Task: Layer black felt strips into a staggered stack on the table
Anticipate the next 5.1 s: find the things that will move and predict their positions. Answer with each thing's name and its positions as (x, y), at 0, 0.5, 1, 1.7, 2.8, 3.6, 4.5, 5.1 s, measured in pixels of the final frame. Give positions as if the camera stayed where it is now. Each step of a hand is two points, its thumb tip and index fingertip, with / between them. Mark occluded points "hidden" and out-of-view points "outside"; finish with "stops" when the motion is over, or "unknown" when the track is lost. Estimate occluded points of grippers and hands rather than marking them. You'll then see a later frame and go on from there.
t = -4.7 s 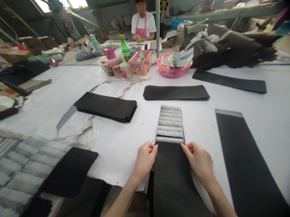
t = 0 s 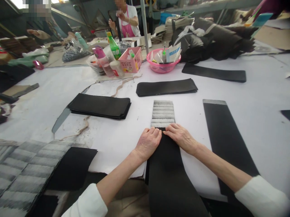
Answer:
left hand: (158, 136)/(161, 132) (156, 137)/(159, 132) (154, 136)/(157, 132) (153, 137)/(156, 132) (157, 137)/(161, 133) (157, 140)/(162, 133) (150, 141)/(155, 139) (152, 136)/(150, 130)
right hand: (166, 135)/(165, 134) (167, 135)/(166, 134) (168, 134)/(166, 135) (170, 134)/(169, 134) (174, 134)/(170, 134) (177, 135)/(173, 133) (179, 132)/(176, 130) (168, 134)/(170, 135)

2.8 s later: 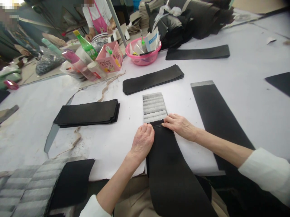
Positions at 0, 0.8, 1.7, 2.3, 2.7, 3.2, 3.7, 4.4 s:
black felt strip with folded end: (168, 163) (167, 162) (166, 162) (164, 163) (162, 169) (174, 146) (210, 99) (147, 73)
left hand: (150, 132)/(154, 127) (151, 135)/(155, 127) (144, 138)/(149, 135) (144, 132)/(141, 127) (152, 135)/(152, 137) (170, 165)/(171, 155) (152, 150)/(153, 146) (124, 79)/(120, 79)
right hand: (166, 126)/(163, 126) (170, 125)/(165, 125) (171, 122)/(168, 121) (160, 127)/(162, 127) (156, 134)/(160, 136) (196, 90)/(186, 100) unknown

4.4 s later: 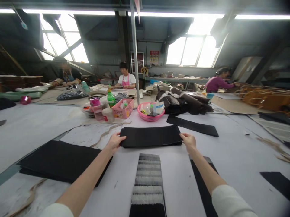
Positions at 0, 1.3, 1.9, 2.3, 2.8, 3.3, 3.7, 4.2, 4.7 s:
black felt strip with glued end: (147, 212) (147, 212) (147, 212) (147, 212) (147, 212) outside outside outside outside
left hand: (129, 135)/(125, 133) outside outside outside outside outside outside outside outside/(140, 203)
right hand: (180, 134)/(181, 135) outside outside outside/(161, 213) (158, 211)/(158, 204) (158, 210)/(157, 204) (154, 212)/(151, 204) (147, 210)/(148, 202) (148, 209)/(148, 205)

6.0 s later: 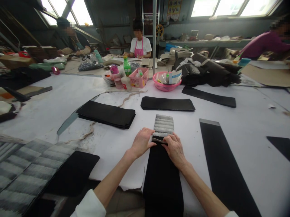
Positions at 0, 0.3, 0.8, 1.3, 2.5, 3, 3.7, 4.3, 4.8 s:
black felt strip with glued end: (164, 177) (163, 177) (164, 178) (165, 181) (165, 188) (163, 192) (173, 189) stops
black felt strip with gray tip: (222, 162) (222, 162) (222, 162) (222, 162) (222, 162) (222, 162) (222, 162) (228, 163) (228, 164)
left hand: (156, 144)/(155, 134) (159, 146)/(157, 145) (159, 145)/(157, 144) (160, 145)/(158, 147) (159, 145)/(160, 139) (158, 148)/(157, 137) (164, 162)/(168, 159) (164, 167)/(168, 164) (166, 168)/(169, 167)
right hand: (165, 143)/(163, 143) (165, 143)/(163, 134) (184, 139)/(183, 133) (171, 146)/(168, 136) (177, 184)/(183, 163) (178, 194)/(174, 175) outside/(213, 183) (251, 211)/(250, 209) (255, 203)/(247, 204)

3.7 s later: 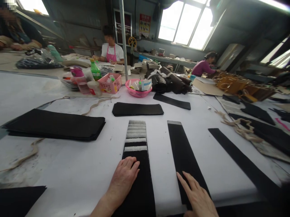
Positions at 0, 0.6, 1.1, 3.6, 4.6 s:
black felt strip with gray tip: (185, 157) (185, 154) (184, 154) (176, 177) (133, 194)
left hand: (136, 168)/(140, 163) (135, 172)/(139, 168) (137, 172)/(141, 171) outside/(164, 197) outside
right hand: (194, 206)/(178, 174) (200, 187)/(200, 186) (201, 180)/(198, 183) (192, 139)/(184, 142) (149, 160)/(146, 156)

